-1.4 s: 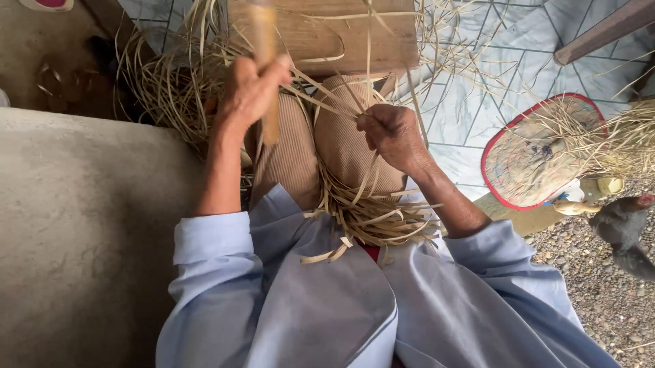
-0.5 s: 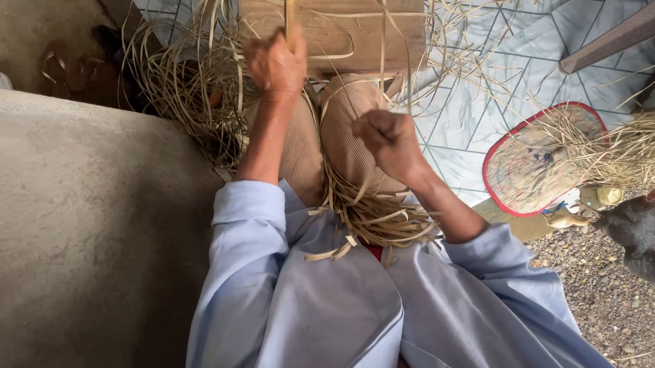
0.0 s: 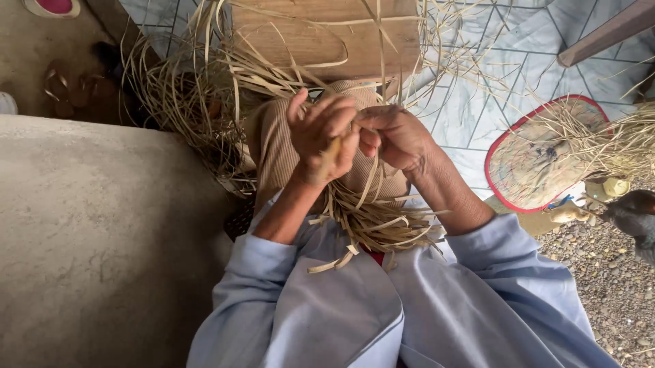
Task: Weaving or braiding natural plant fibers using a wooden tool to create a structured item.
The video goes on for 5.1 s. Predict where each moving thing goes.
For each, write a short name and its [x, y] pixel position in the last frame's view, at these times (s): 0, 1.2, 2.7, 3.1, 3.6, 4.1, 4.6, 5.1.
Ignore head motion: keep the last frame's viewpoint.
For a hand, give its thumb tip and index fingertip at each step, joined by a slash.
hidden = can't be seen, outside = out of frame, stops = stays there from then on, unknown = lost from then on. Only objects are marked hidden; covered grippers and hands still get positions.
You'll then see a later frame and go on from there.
flat wooden stick: [330, 155] [188, 46] [353, 85] [212, 59] [322, 58] [334, 56] stops
small bunch of long pale fiber strips: [377, 114] [386, 108] [362, 128] [434, 113] [505, 27] [361, 30] [286, 94] [372, 129]
left hand: [345, 123]/[350, 116] [214, 50]/[236, 60] [358, 96]/[343, 117] [232, 31]/[237, 57] [338, 58]/[324, 54] [341, 51]/[348, 50] [217, 60]/[234, 65] [105, 143]/[128, 149]
right hand: [357, 120]/[354, 129] [380, 130]/[369, 138] [359, 135]/[370, 151] [449, 135]/[436, 133] [505, 36]/[493, 47] [366, 38]/[364, 41] [318, 95]/[321, 93] [633, 68]/[628, 86]

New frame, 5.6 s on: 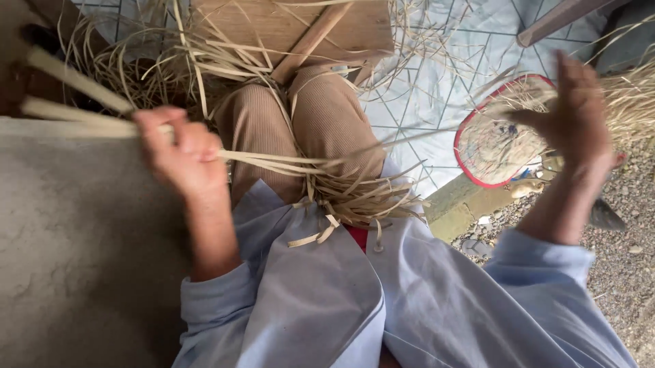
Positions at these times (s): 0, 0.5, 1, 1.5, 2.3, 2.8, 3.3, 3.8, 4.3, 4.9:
small bunch of long pale fiber strips: [246, 156] [294, 134] [326, 137] [335, 138] [346, 147] [346, 127] [352, 134] [354, 137] [352, 137] [350, 140]
left hand: [144, 119]/[179, 124] [270, 119]/[297, 124] [316, 124]/[323, 124] [333, 129]/[332, 125] [309, 140]/[309, 132] [333, 141]/[329, 135] [343, 167]/[344, 160] [344, 173]/[347, 171] [344, 173]/[344, 170] [347, 178]/[345, 174]
right hand: [511, 118]/[555, 57] [333, 145]/[324, 154] [346, 149]/[343, 120] [341, 158]/[348, 171] [383, 89]/[376, 95] [335, 147]/[331, 140] [346, 158]/[345, 154] [345, 172]/[344, 161] [341, 170]/[341, 161] [342, 176]/[347, 169]

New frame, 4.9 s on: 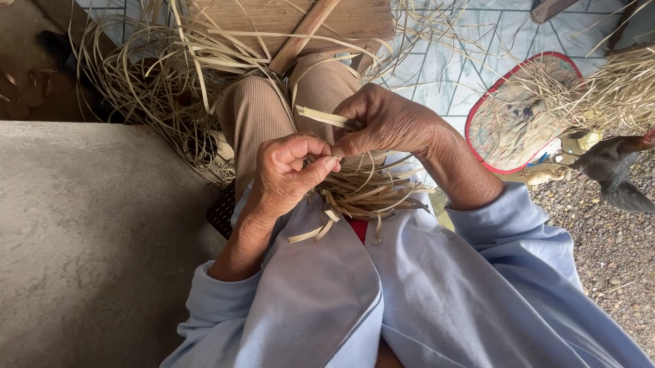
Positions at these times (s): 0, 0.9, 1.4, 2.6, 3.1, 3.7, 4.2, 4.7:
small bunch of long pale fiber strips: [340, 123] [339, 118] [339, 121] [340, 113] [347, 102] [343, 115] [353, 94] [338, 114]
left hand: [339, 162]/[337, 158] [337, 158]/[334, 154] [335, 159]/[336, 157] [331, 150]/[329, 148] [316, 143]/[314, 140] [321, 137]/[318, 134] [326, 145]/[326, 149] [264, 123]/[268, 118]
right hand: [333, 160]/[338, 153] [331, 156]/[340, 153] [333, 162]/[336, 156] [318, 154]/[318, 146] [324, 130]/[325, 115] [326, 139]/[335, 124] [331, 117]/[337, 123] [334, 144]/[329, 132]

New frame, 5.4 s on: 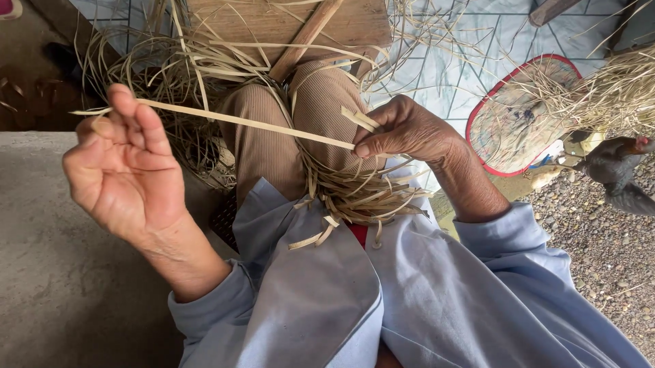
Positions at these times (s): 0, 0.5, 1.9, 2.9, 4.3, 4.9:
small bunch of long pale fiber strips: [343, 142] [335, 132] [352, 139] [346, 127] [353, 88] [361, 89]
left hand: [98, 142]/[103, 132] [301, 120]/[300, 138] [282, 110]/[280, 110] [329, 116]/[326, 127] [353, 136]/[337, 147] [341, 129]/[332, 108]
right hand: [358, 155]/[354, 149] [337, 145]/[334, 138] [351, 137]/[349, 129] [352, 142]/[352, 134] [332, 112]/[336, 105] [327, 112]/[341, 118]

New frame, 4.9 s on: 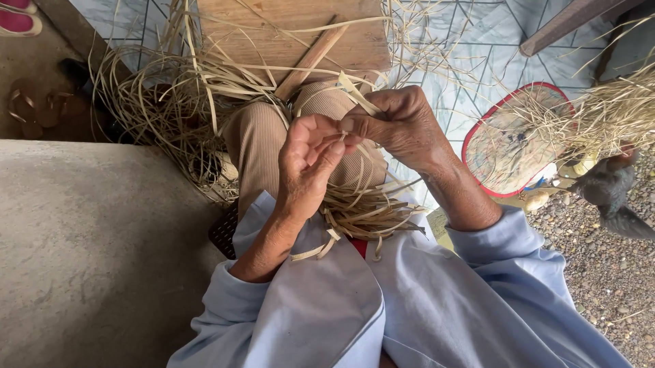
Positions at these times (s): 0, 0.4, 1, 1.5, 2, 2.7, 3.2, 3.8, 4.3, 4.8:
small bunch of long pale fiber strips: [363, 106] [359, 112] [362, 108] [395, 94] [518, 45] [391, 95] [372, 135] [389, 123] [322, 188] [323, 192]
left hand: [344, 143]/[336, 124] [346, 143]/[343, 151] [340, 151]/[338, 161] [351, 144]/[349, 145] [320, 139]/[318, 140] [345, 146]/[359, 140] [245, 71]/[247, 75] [298, 71]/[301, 81] [292, 105]/[289, 103] [298, 138]/[300, 140]
right hand: [331, 127]/[345, 133] [339, 134]/[346, 135] [334, 130]/[347, 131] [371, 108]/[381, 118] [513, 32]/[538, 87] [404, 107]/[394, 101] [369, 151]/[367, 150] [375, 122]/[376, 127] [331, 175]/[321, 179] [331, 192]/[327, 190]

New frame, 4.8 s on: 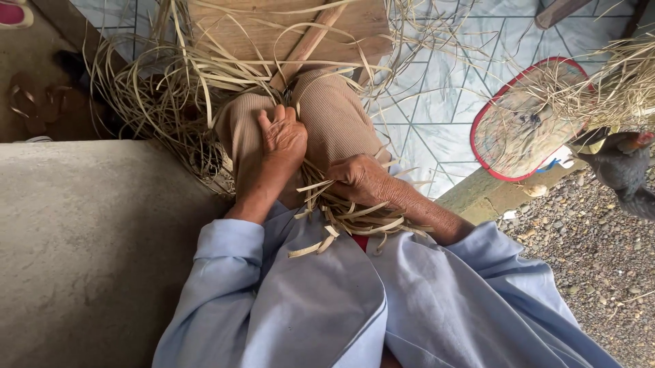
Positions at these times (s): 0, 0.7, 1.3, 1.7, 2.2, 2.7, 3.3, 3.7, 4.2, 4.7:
flat wooden stick: [309, 43] [309, 43] [289, 10] [283, 18] stops
small bunch of long pale fiber strips: [321, 187] [325, 177] [355, 55] [337, 59] [351, 117] [348, 139] [345, 171] stops
left hand: [296, 130]/[298, 131] [294, 64]/[291, 73] [301, 12]/[292, 4] [319, 41]/[321, 39] [298, 104]/[295, 101] [300, 139]/[312, 133] [334, 175]/[338, 170] stops
right hand: [329, 187]/[326, 185] [327, 183]/[335, 186] [360, 62]/[359, 89] [342, 69]/[336, 82] [362, 96]/[358, 97] [336, 153]/[335, 157] [339, 173]/[342, 176] stops

